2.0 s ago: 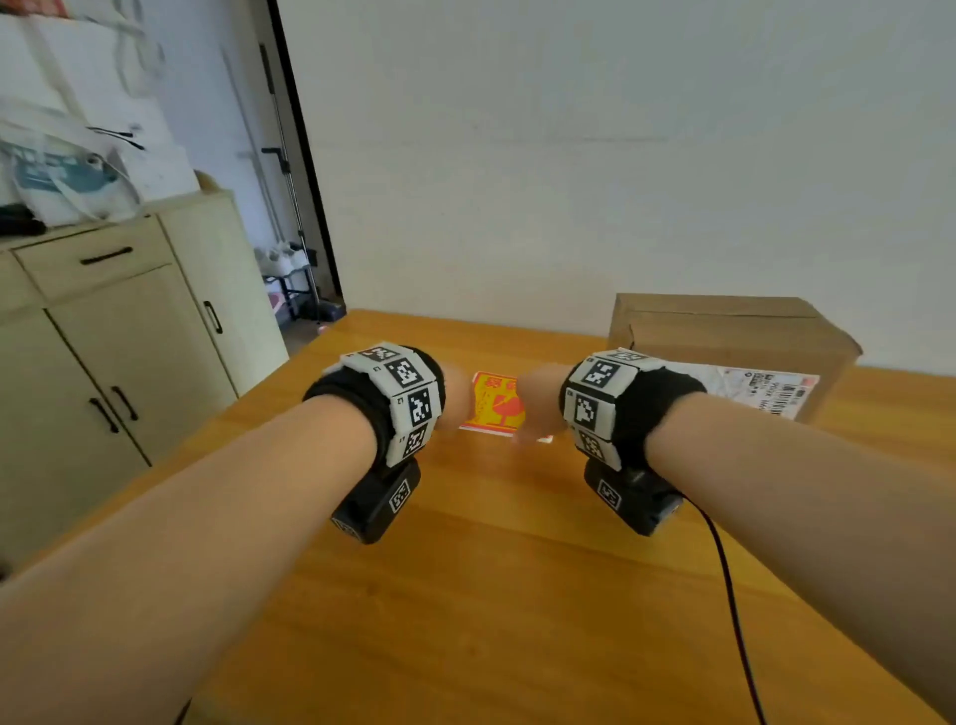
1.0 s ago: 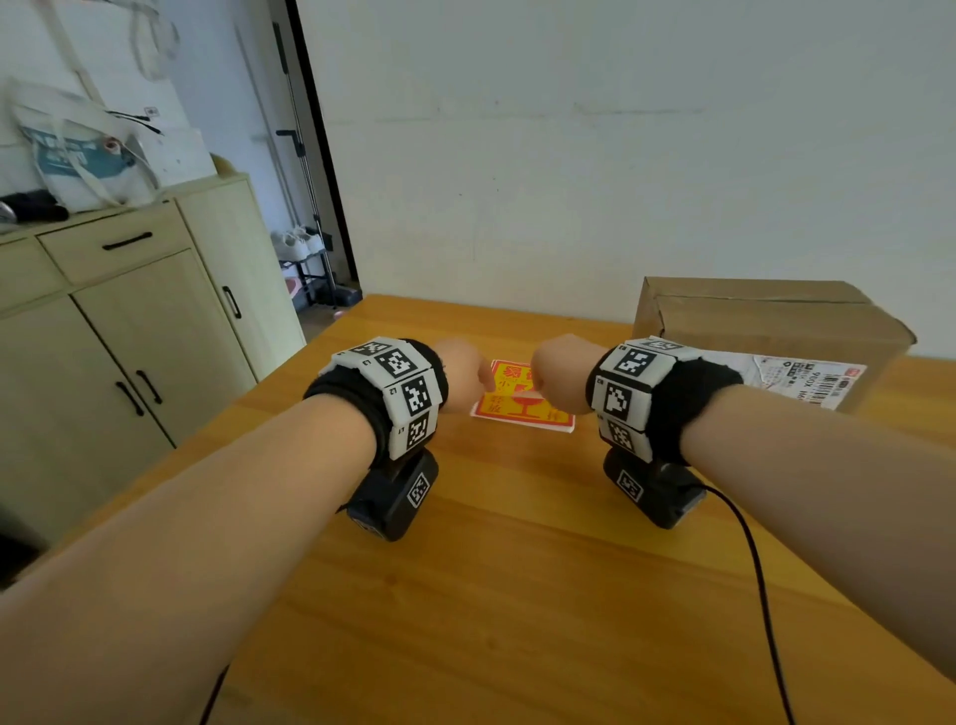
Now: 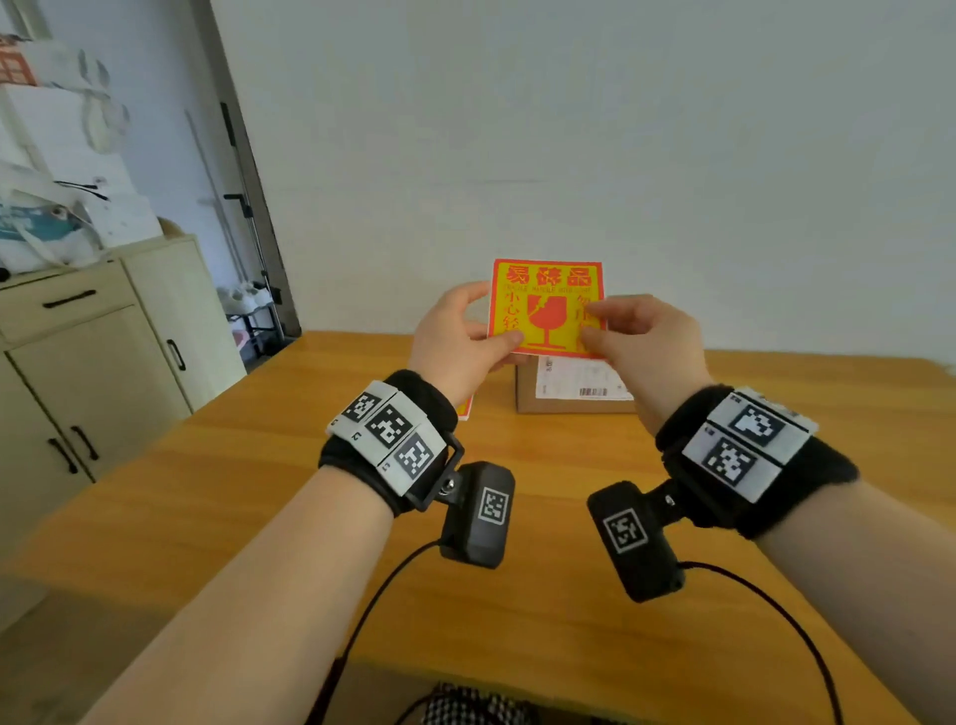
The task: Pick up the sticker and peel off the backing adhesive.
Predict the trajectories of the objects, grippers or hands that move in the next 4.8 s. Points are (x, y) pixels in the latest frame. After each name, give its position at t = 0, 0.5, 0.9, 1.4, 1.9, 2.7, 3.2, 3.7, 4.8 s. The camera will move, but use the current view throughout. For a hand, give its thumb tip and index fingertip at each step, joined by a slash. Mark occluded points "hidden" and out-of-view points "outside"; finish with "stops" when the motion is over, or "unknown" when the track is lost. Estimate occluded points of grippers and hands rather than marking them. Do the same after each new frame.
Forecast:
yellow and red fragile sticker: (547, 308) (589, 305) (563, 319) (562, 318) (575, 344) (571, 349) (565, 349) (567, 352) (593, 337)
left hand: (520, 333)/(491, 283) (553, 328)/(549, 323) (576, 326)/(583, 348) (591, 324)/(601, 335) (594, 335)/(607, 334) (587, 339)/(599, 338) (584, 341)/(597, 339) (584, 344)/(599, 345) (567, 332)/(571, 349)
right hand: (584, 327)/(584, 305) (637, 326)/(643, 304) (587, 338)/(578, 327) (603, 330)/(586, 320) (614, 331)/(591, 320) (610, 335)/(588, 323) (606, 337)/(584, 325) (607, 339)/(587, 333) (633, 322)/(611, 330)

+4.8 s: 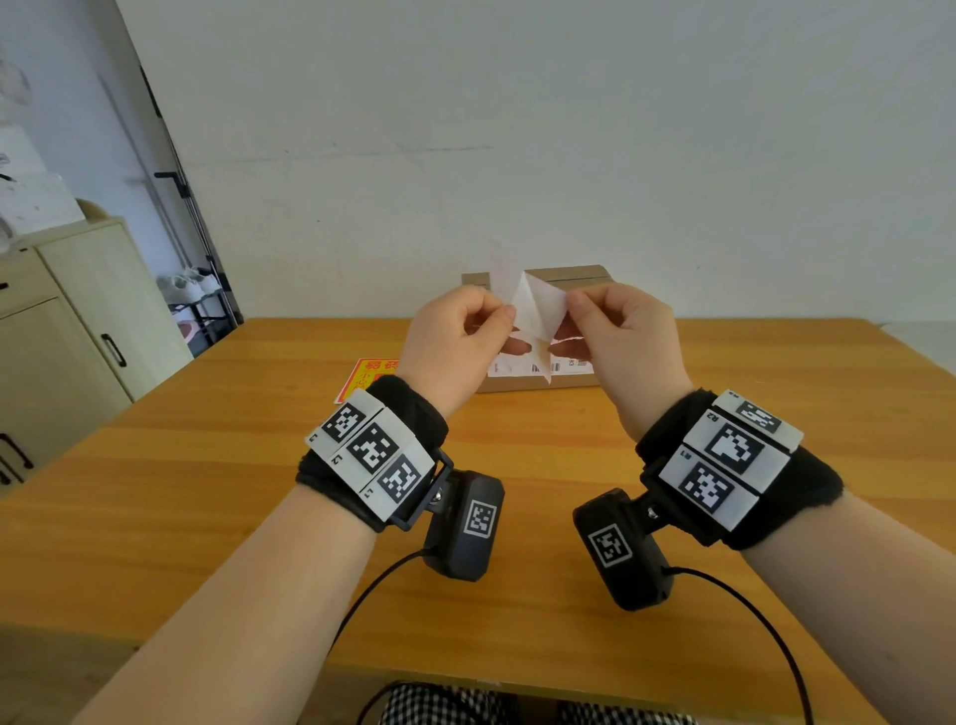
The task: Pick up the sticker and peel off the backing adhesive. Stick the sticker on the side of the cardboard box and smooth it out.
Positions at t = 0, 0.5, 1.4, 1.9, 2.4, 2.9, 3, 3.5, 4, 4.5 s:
yellow and red fragile sticker: (544, 311) (541, 301) (446, 296) (386, 313) (379, 309) (467, 275) (491, 276) (583, 271) (619, 253) (597, 219)
white backing paper: (515, 311) (489, 305) (305, 372) (337, 437) (388, 442) stops
left hand: (507, 307)/(513, 325) (450, 320)/(446, 333) (264, 386)/(261, 372) (296, 441)/(303, 436) (361, 313)/(376, 344) (436, 302)/(435, 313) (453, 300)/(449, 313) (531, 270)/(525, 285) (547, 326)/(533, 282) (551, 298)/(526, 271)
right hand: (574, 294)/(553, 304) (592, 296)/(574, 300) (508, 295)/(489, 298) (451, 308)/(436, 310) (437, 312)/(424, 316) (495, 330)/(491, 321) (545, 308)/(544, 298) (630, 266)/(626, 278) (631, 284)/(627, 293) (622, 253)/(623, 268)

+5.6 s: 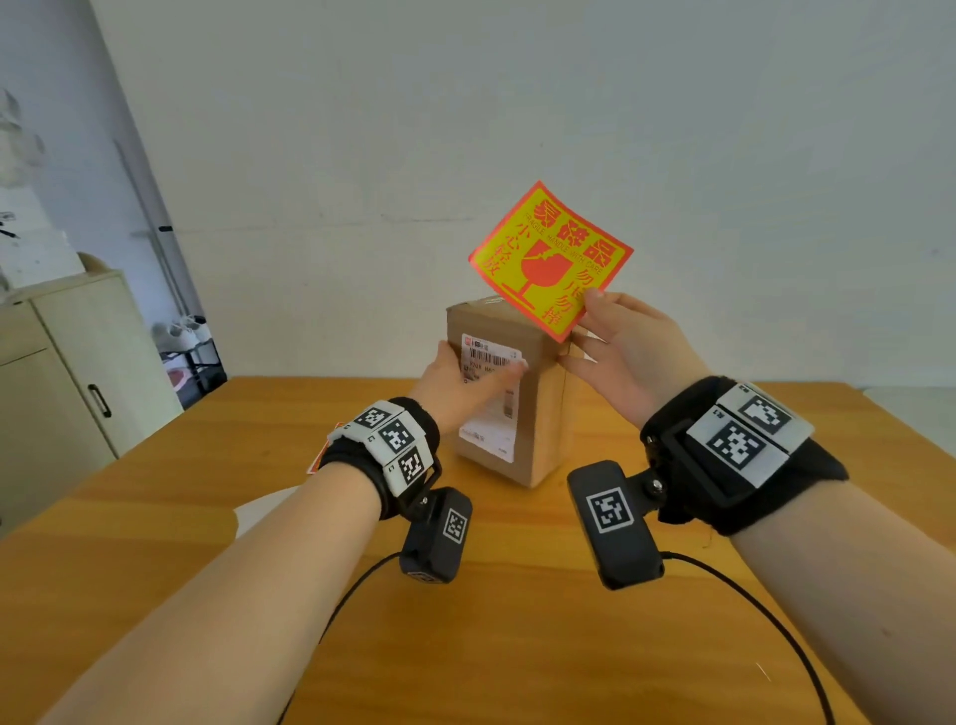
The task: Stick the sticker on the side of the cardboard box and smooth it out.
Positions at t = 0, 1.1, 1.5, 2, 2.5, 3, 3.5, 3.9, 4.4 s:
yellow and red fragile sticker: (550, 262) (577, 392) (554, 412) (554, 409) stops
brown cardboard box: (511, 390) (529, 379) stops
left hand: (520, 365)/(474, 352) (510, 420)/(497, 317) (508, 422)/(496, 315) (519, 403)/(494, 313) (519, 395)/(493, 312) stops
right hand: (581, 297)/(585, 308) (606, 380)/(603, 389) (594, 410)/(590, 412) (594, 411)/(590, 410) (593, 412)/(591, 411) (594, 413)/(591, 413) (593, 412)/(590, 412) (588, 408)/(590, 410) (585, 403)/(587, 406)

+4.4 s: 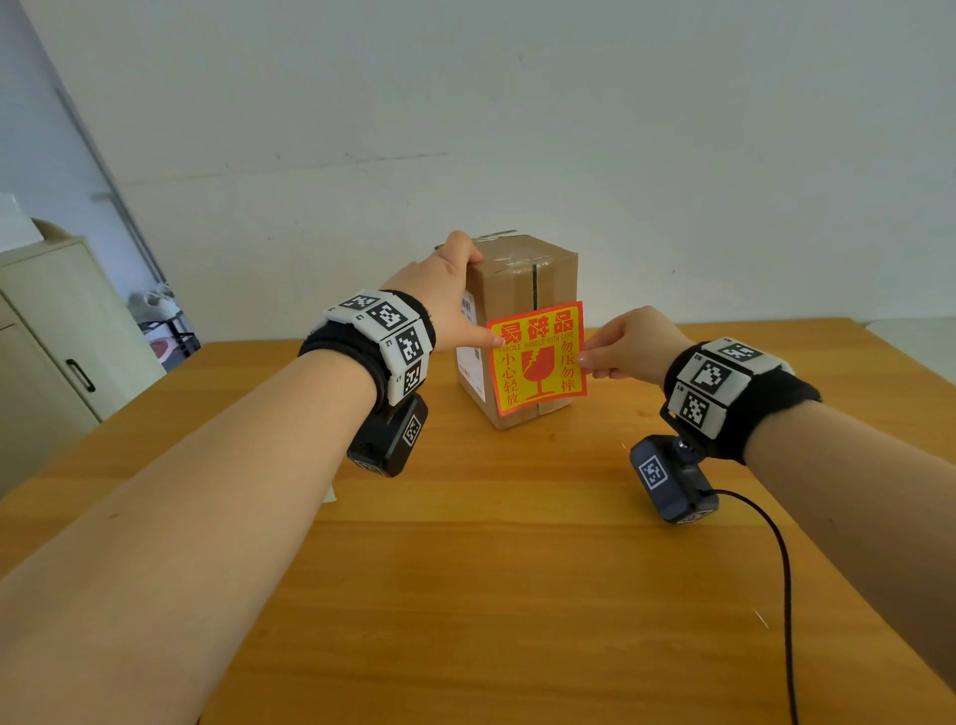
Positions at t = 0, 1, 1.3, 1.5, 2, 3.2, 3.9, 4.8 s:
right hand: (575, 352)/(577, 356) (567, 345)/(572, 353) (567, 340)/(574, 351) (563, 341)/(573, 353) (571, 337)/(579, 353) (516, 344)/(500, 345) (506, 397)/(494, 405) (560, 306)/(535, 312)

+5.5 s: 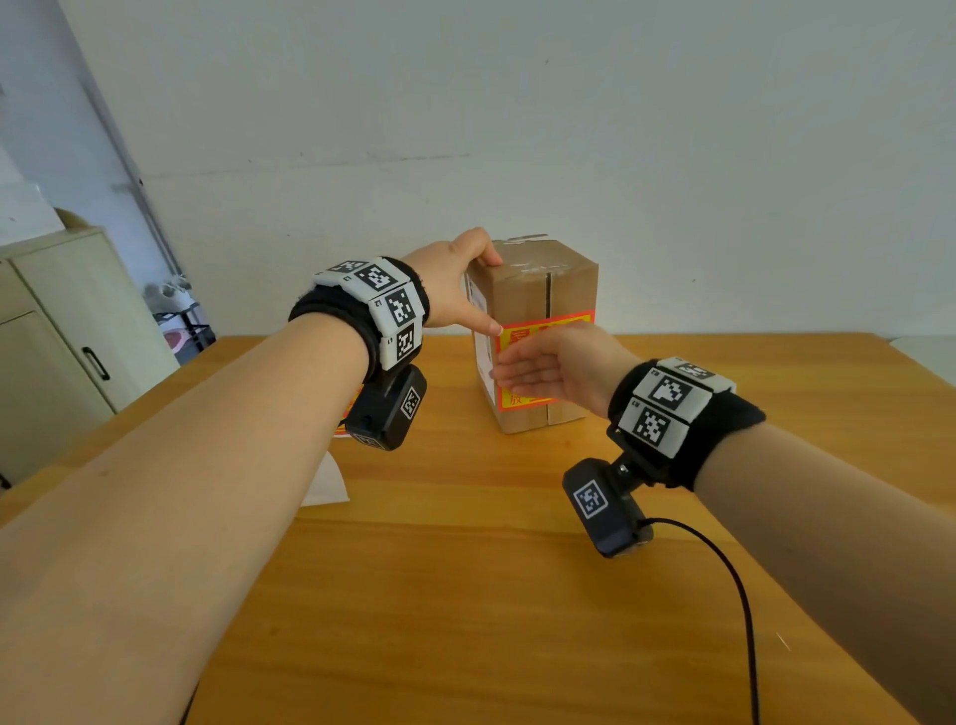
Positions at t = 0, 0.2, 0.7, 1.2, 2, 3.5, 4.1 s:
yellow and red fragile sticker: (544, 360) (543, 360) (547, 359) (550, 359) (562, 329) (563, 321) (557, 277)
brown cardboard box: (533, 333) (532, 333) (529, 333) (532, 333) (540, 307) (539, 299) (553, 268)
left hand: (502, 331)/(491, 265) (502, 331)/(491, 265) (507, 329)/(493, 266) (511, 327)/(494, 263) (535, 299)/(516, 243) (538, 287)/(523, 251) (523, 217)/(484, 211)
right hand: (516, 354)/(497, 364) (505, 364)/(487, 374) (559, 366)/(542, 373) (577, 307)/(557, 311) (585, 284)/(590, 261) (577, 284)/(592, 247) (590, 234)/(609, 194)

